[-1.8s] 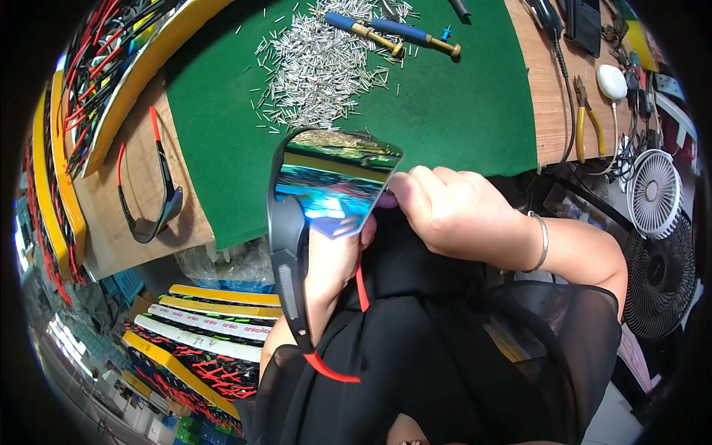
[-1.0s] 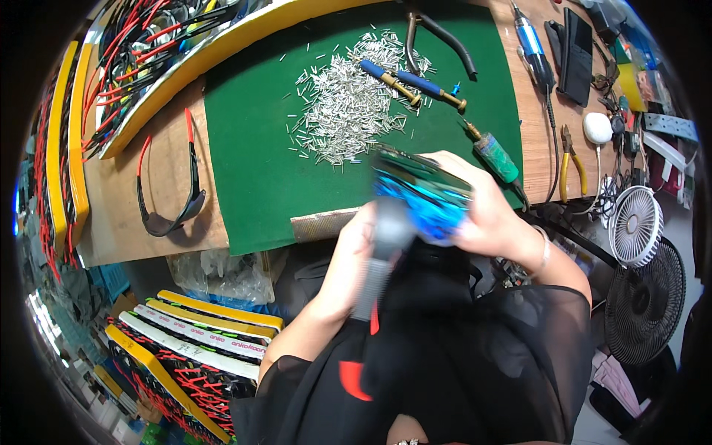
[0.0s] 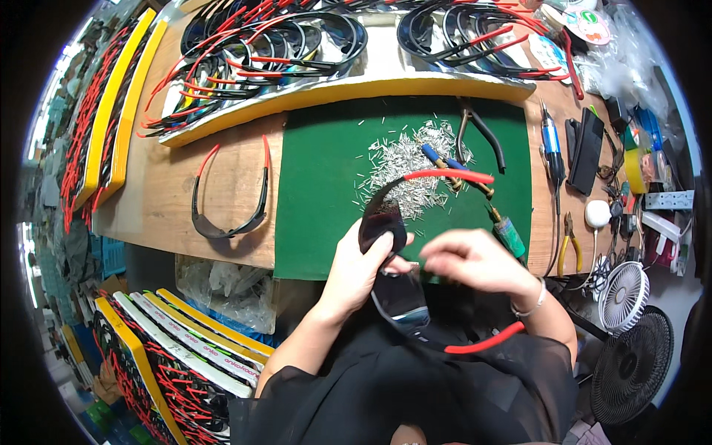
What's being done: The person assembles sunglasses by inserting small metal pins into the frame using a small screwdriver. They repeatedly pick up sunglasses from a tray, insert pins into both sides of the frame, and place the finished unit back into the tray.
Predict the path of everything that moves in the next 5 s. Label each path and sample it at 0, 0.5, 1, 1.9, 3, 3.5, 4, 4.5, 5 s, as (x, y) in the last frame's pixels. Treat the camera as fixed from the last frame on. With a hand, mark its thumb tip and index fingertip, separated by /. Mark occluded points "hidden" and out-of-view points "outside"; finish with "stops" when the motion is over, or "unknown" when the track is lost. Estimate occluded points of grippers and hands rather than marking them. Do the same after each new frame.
black sunglasses with red tips and mirrored lens: (387, 265) (381, 285) (219, 255) (295, 134) (370, 21) (365, 25) (362, 33) stops
black sunglasses with red tips and mirrored lens: (230, 228) (230, 228) (230, 228) (295, 121) (380, 19) (377, 23) (375, 32) stops
black sunglasses with red tips and mirrored lens: hidden hidden hidden hidden (175, 199) (297, 208) (302, 182) (289, 205) (402, 287)
black sunglasses with red tips and mirrored lens: hidden hidden hidden hidden (177, 202) (289, 202) (292, 180) (258, 186) (258, 186)
left hand: (393, 233)/(394, 222) (400, 257)/(401, 235) (195, 231)/(194, 223) (260, 133)/(243, 109) (203, 258)/(189, 240) (278, 247)/(278, 230) (268, 229)/(270, 213) (232, 242)/(233, 237) (347, 268)/(356, 270)
right hand: (428, 267)/(420, 247) (413, 210)/(409, 198) (380, 242)/(376, 227) (353, 166)/(356, 166) (369, 52)/(374, 47) (359, 61)/(379, 51) (398, 167)/(403, 141) (379, 218)/(374, 204) (456, 284)/(441, 268)

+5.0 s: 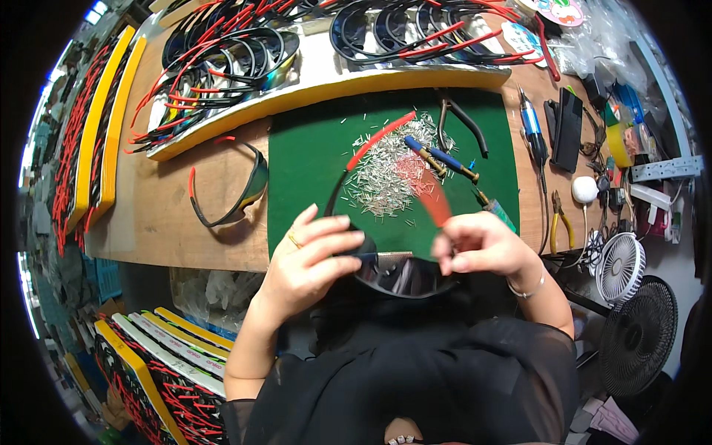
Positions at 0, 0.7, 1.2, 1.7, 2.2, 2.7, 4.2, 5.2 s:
black sunglasses with red tips and mirrored lens: (398, 276) (418, 242) (441, 255) (440, 252) (378, 225) (369, 229) (364, 260) (367, 268)
small blue and brass screwdriver: (424, 155) (424, 155) (424, 155) (424, 155) (415, 144) (440, 158) (450, 269) (443, 270)
left hand: (343, 263)/(352, 263) (422, 278)/(422, 286) (434, 292)/(434, 301) (436, 287)/(434, 296) (422, 280)/(435, 279) (414, 274)/(426, 280) (417, 270)/(427, 282) (419, 270)/(428, 284)
right hand: (451, 268)/(435, 254) (465, 236)/(475, 191) (455, 224)/(458, 203) (452, 224)/(437, 200) (420, 152)/(423, 144) (443, 165)/(447, 155) (450, 272)/(456, 267) (446, 279)/(457, 272)

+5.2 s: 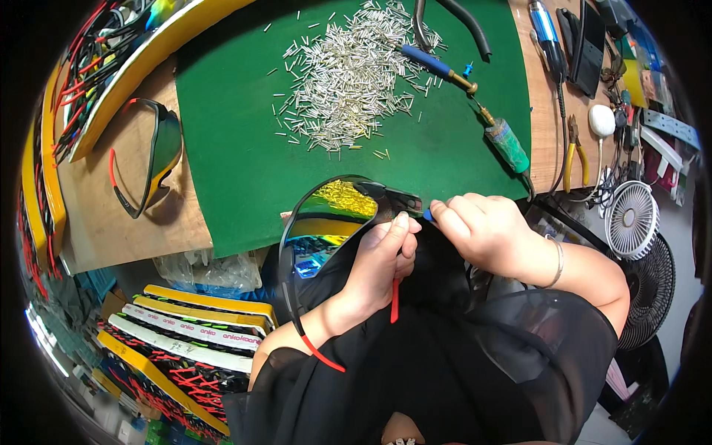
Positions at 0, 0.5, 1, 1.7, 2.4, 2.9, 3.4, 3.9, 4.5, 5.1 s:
black sunglasses with red tips and mirrored lens: (332, 217) (340, 235) (325, 232) (329, 224) (359, 228) (362, 227) (367, 228) (365, 227) (367, 228) (373, 230)
small blue and brass screwdriver: (433, 215) (445, 229) (441, 226) (437, 221) (426, 216) (437, 222) (438, 222) (430, 214) (430, 214) hidden
left hand: (400, 212)/(414, 229) (394, 224)/(404, 219) (366, 206)/(385, 214) (370, 204)/(385, 214) (356, 203)/(380, 207) (362, 200)/(378, 209) (371, 200)/(387, 206) (367, 201)/(382, 207) (368, 204)/(382, 210) (372, 206)/(384, 206)
right hand: (437, 226)/(452, 217) (434, 232)/(446, 221) (424, 228)/(434, 216) (419, 226)/(431, 209) (420, 224)/(432, 213) (420, 228)/(430, 208) (422, 232)/(431, 210) (423, 228)/(434, 214) (423, 230)/(434, 212) (423, 237)/(430, 211)

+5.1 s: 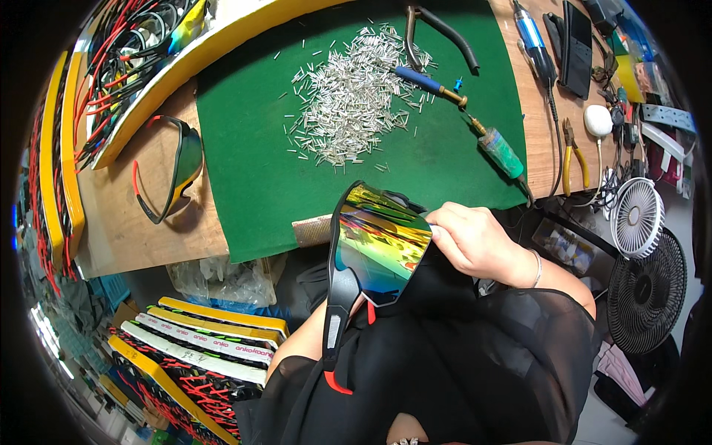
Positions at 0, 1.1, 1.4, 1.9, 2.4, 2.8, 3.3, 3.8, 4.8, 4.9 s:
black sunglasses with red tips and mirrored lens: (378, 239) (397, 247) (403, 247) (387, 243) (390, 247) (415, 259) (341, 232) (352, 209) (426, 186) (414, 189)
small blue and brass screwdriver: hidden (450, 249) (450, 248) (445, 245) (444, 243) (443, 208) (441, 156) (345, 47) stops
left hand: (378, 216)/(388, 217) (383, 240)/(395, 233) (387, 240)/(398, 232) (383, 232)/(393, 238) (386, 241)/(394, 242) (387, 245)/(402, 239) (363, 219)/(379, 227) (383, 213)/(399, 223) (405, 238)/(413, 222) (404, 234)/(411, 221)
right hand: (425, 244)/(431, 219) (435, 252)/(441, 240) (435, 255)/(440, 235) (432, 254)/(439, 234) (426, 250)/(423, 247) (415, 249)/(412, 250) (434, 168)/(443, 160) (436, 193)/(405, 148) (429, 200)/(423, 197) (427, 198)/(423, 196)

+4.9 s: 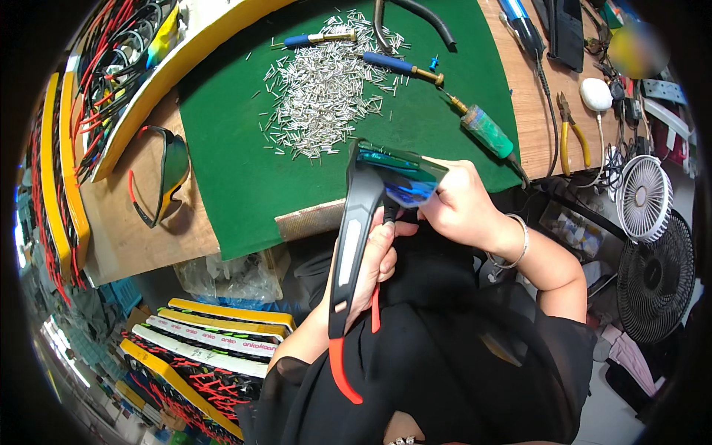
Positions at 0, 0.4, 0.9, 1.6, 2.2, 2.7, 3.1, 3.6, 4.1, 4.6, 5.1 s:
black sunglasses with red tips and mirrored lens: (395, 176) (360, 211) (264, 213) (268, 217) (291, 215) (320, 201) (310, 200) (309, 196) (305, 195) (312, 194) (289, 179)
green-handled electric tool with brass tip: (486, 131) (486, 131) (478, 129) (414, 170) (406, 168) (431, 225) (418, 224) (396, 216) (392, 214) (383, 216) (426, 200)
left hand: (389, 223)/(397, 209) (376, 219)/(394, 238) (324, 211)/(348, 217) (320, 208)/(344, 216) (336, 209)/(359, 216) (348, 203)/(368, 217) (346, 202)/(366, 221) (344, 200)/(369, 207) (343, 201)/(366, 213) (344, 203)/(366, 216) (329, 195)/(355, 208)
right hand: (406, 184)/(403, 183) (394, 212)/(393, 198) (468, 136)/(469, 103) (407, 186)/(382, 157) (402, 183)/(367, 156) (426, 233)/(390, 217) (409, 231)/(385, 211) (408, 220)/(410, 212) (398, 223)/(401, 209) (398, 220)/(399, 213) (432, 209)/(427, 183)

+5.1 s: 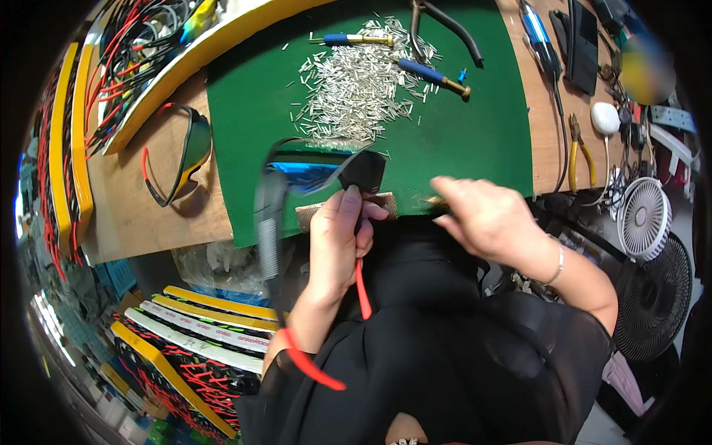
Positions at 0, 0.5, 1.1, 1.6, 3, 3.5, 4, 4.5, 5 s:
black sunglasses with red tips and mirrored lens: (315, 170) (407, 194) (355, 161) (348, 173) (352, 194) (348, 202) (364, 222) (362, 211) (356, 206)
green-handled electric tool with brass tip: (445, 204) (513, 153) stops
small blue and brass screwdriver: (352, 39) (352, 39) (352, 39) (352, 39) (444, 214) (432, 213) (434, 215) (431, 211) (428, 212)
left hand: (353, 190)/(376, 205) (403, 219)/(417, 216) (393, 215)/(405, 215) (406, 217)/(424, 229) (401, 217)/(419, 230) (405, 215)/(420, 234) (414, 218)/(422, 244) (411, 215)/(419, 239) (409, 214)/(417, 237)
right hand: (449, 213)/(448, 187) (425, 206)/(420, 149) (386, 181)/(386, 171) (426, 79)/(430, 66) (446, 223)/(442, 210) (449, 220)/(452, 212) (441, 228)/(445, 214) (446, 225)/(445, 217) (432, 219)/(453, 223)

